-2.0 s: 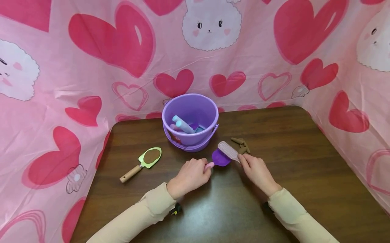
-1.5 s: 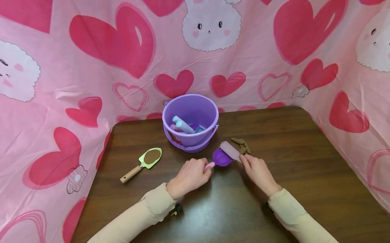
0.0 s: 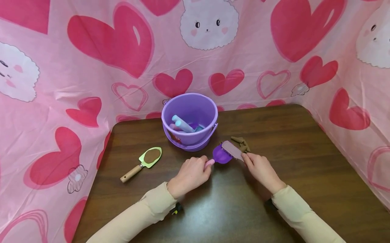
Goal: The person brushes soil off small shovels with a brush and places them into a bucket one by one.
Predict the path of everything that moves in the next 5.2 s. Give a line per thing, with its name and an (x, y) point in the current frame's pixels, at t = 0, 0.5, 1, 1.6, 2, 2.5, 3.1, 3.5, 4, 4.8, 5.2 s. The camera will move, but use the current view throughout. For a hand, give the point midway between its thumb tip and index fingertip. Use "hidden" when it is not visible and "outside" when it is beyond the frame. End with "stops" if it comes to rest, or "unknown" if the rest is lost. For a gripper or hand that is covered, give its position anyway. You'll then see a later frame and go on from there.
pink scrubbing brush: (233, 150) (229, 153) (242, 145) (240, 144) (229, 151) (233, 147) (231, 147) (226, 151) (235, 145) (225, 152) (239, 144)
right hand: (245, 162) (242, 165) (254, 158) (252, 157) (243, 163) (244, 159) (244, 158) (240, 162) (245, 158) (240, 164) (248, 159)

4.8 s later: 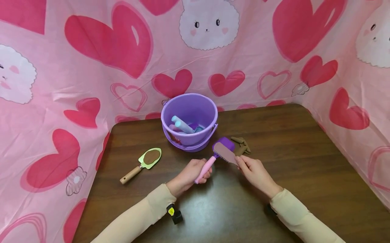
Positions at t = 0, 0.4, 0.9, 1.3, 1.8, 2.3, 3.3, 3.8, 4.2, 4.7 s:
pink scrubbing brush: (225, 153) (239, 144) (249, 141) (249, 144) (248, 146) (247, 148) (249, 149) (247, 149) stops
purple shovel with pink handle: (216, 156) (220, 153) (222, 155) (216, 137) (193, 116) (196, 125) (196, 130) stops
left hand: (208, 168) (209, 169) (211, 170) (200, 152) (177, 124) (186, 126) (185, 117) (162, 130) (148, 156) (139, 172)
right hand: (240, 164) (248, 159) (259, 156) (260, 158) (259, 160) (258, 162) (260, 163) stops

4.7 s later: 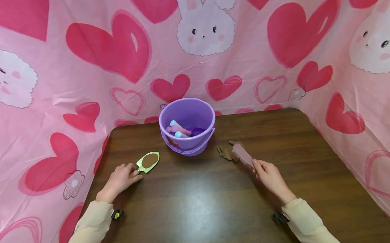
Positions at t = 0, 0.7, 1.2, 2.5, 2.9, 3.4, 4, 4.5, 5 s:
pink scrubbing brush: (243, 155) (241, 155) (239, 155) (230, 156) (221, 160) (223, 156) (219, 159) (225, 153) (221, 156)
green shovel with wooden handle: (141, 168) (142, 168) (157, 171) (205, 163) (210, 162) stops
flat brown patch of clay soil: (149, 160) (150, 160) (167, 166) (215, 157) (222, 154) (224, 150) (222, 153) (219, 154) (224, 151)
left hand: (137, 176) (135, 176) (149, 180) (200, 169) (205, 168) (206, 165) stops
right hand: (255, 168) (254, 168) (251, 168) (242, 168) (234, 172) (235, 168) (234, 170) (238, 166) (234, 168)

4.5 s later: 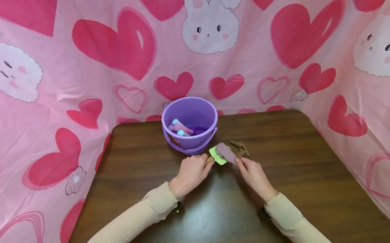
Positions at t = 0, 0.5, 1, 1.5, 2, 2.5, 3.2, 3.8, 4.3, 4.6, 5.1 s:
pink scrubbing brush: (227, 153) (223, 156) (229, 152) (225, 155) (233, 150) (228, 154) (224, 157) (225, 154) (237, 149) (224, 156) (237, 149)
flat brown patch of clay soil: (222, 153) (227, 150) (230, 148) (229, 149) (227, 151) (232, 148) hidden hidden hidden hidden hidden
right hand: (239, 166) (236, 168) (241, 165) (237, 168) (244, 164) (239, 167) (235, 169) (237, 167) (246, 163) (237, 169) (247, 162)

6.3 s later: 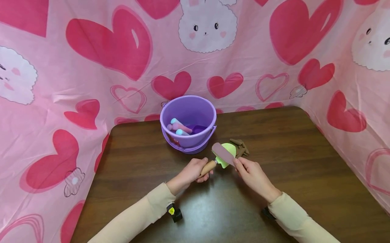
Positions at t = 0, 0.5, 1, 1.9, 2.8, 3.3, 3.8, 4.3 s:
pink scrubbing brush: (224, 154) (236, 147) (237, 147) (237, 148) (246, 143) (248, 145) (248, 148) (247, 152)
green shovel with wooden handle: (219, 161) (218, 157) (219, 158) (219, 158) (220, 161) (216, 151) (188, 119) (188, 117)
left hand: (210, 167) (208, 168) (208, 169) (208, 169) (208, 171) (198, 161) (175, 126) (176, 116)
right hand: (236, 167) (245, 161) (246, 161) (246, 164) (254, 158) (257, 160) (258, 164) (258, 167)

